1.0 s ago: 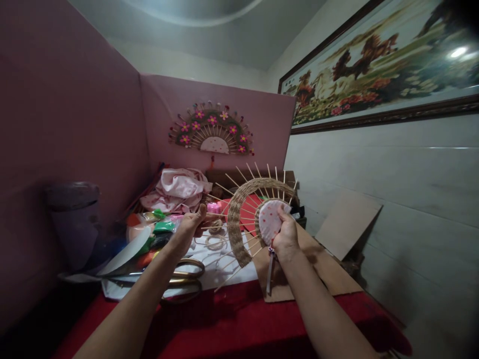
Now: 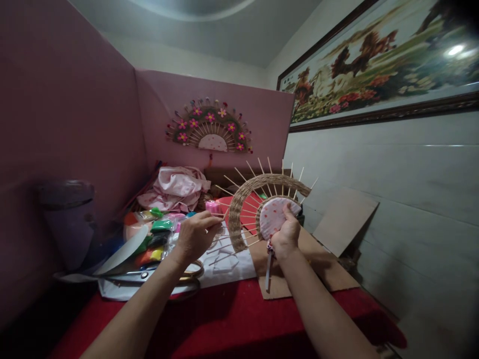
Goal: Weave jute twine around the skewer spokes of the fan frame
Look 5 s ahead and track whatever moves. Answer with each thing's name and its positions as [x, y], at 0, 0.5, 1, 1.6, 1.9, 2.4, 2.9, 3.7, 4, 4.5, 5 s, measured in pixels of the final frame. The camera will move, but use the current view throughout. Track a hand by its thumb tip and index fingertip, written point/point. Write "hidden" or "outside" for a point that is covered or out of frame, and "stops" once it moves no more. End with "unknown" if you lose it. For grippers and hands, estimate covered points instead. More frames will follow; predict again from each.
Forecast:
woven fan frame with skewer spokes: [265, 204] [266, 205] [267, 205] [274, 201] [276, 201] [276, 202] [278, 202] [278, 201] [281, 199] [284, 198] [273, 199]
jute twine: [213, 230] [211, 236] [211, 240] [220, 227] [225, 226] [208, 235] [216, 226] [211, 234] [210, 235] [215, 224] [215, 223]
left hand: [220, 224]/[225, 221] [214, 212]/[225, 223] [220, 217]/[232, 226] [221, 224]/[224, 223] [228, 230]/[232, 228] [216, 213]/[224, 223] [228, 223]/[223, 248] [228, 234]/[234, 227] [220, 229]/[230, 226] [227, 231]/[229, 231] [233, 234]/[238, 231]

